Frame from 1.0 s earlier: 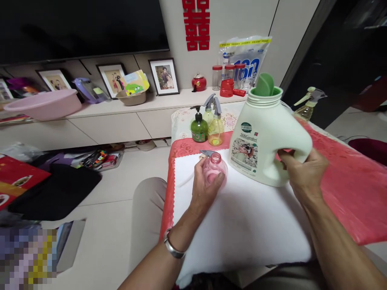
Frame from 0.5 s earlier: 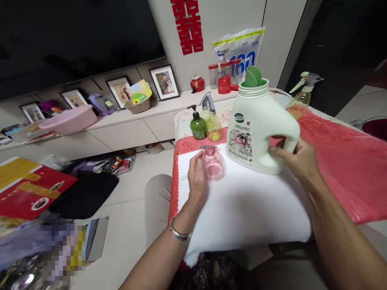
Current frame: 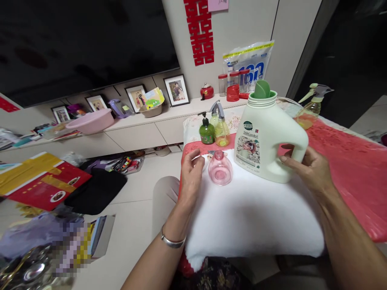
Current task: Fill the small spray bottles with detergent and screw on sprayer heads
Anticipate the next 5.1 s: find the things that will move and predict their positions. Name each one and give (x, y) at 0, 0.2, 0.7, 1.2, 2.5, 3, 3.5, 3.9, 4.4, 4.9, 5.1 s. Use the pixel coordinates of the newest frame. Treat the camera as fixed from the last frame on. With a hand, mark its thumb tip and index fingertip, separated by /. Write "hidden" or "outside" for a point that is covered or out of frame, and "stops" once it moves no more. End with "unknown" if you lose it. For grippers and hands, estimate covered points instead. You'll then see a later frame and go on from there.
small pink spray bottle: (220, 170) (220, 170) (220, 170) (220, 170) (222, 172) (229, 190) (232, 186) (231, 186) (232, 188) stops
grey and peach sprayer head with tube: (210, 153) (210, 153) (210, 153) (189, 125) hidden hidden (290, 160) (240, 162) (240, 162) (234, 163) (231, 165)
left hand: (200, 157)/(198, 150) (200, 163)/(199, 156) (199, 168)/(202, 171) (185, 162)/(192, 164) (221, 158)/(221, 153) (233, 179)/(232, 170) (242, 182)/(239, 170) (241, 182)/(240, 170) (245, 185)/(242, 172) stops
right hand: (280, 158)/(283, 148) (281, 160)/(284, 148) (323, 151)/(317, 139) unknown

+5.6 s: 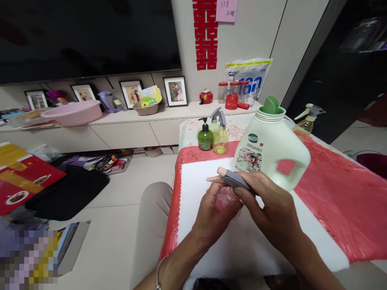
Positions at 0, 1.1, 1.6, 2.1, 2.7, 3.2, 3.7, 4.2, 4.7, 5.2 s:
small pink spray bottle: (225, 200) (228, 210) (227, 211) (226, 210) (228, 211) (228, 212) (228, 212) (224, 209) (229, 212) (230, 212)
grey and peach sprayer head with tube: (235, 180) (226, 179) stops
left hand: (243, 199)/(236, 179) (223, 192)/(225, 182) (225, 191)/(230, 182) (222, 190)/(225, 190) (222, 188)/(226, 191) (224, 189)/(225, 189) (223, 191)/(222, 187) (235, 197)/(227, 187) (229, 193)/(233, 186) (228, 191)/(235, 173)
right hand: (240, 185)/(231, 177) (231, 188)/(227, 187) (227, 194)/(223, 185) (228, 192)/(223, 184) (224, 194)/(226, 188) (229, 191)/(222, 182) (227, 193)/(223, 186) (228, 194)/(229, 190) (232, 192)/(231, 192) (229, 191)/(225, 190)

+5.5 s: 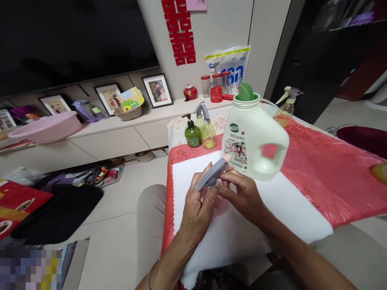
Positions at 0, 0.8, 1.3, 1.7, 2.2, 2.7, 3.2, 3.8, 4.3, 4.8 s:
left hand: (215, 184)/(212, 164) (215, 185)/(213, 177) (213, 183)/(221, 177) (217, 186)/(218, 169) (214, 185)/(209, 171) (212, 184)/(216, 175) (216, 186)/(218, 170) (215, 181)/(221, 179) (217, 187)/(224, 180) (216, 186)/(209, 174)
right hand: (216, 186)/(215, 184) (216, 184)/(214, 183) (213, 190)/(214, 180) (216, 186)/(209, 175) (215, 184)/(212, 179) (218, 184)/(211, 176) (219, 183)/(213, 179) (218, 183)/(216, 180) (218, 185)/(216, 181) (219, 182)/(209, 171)

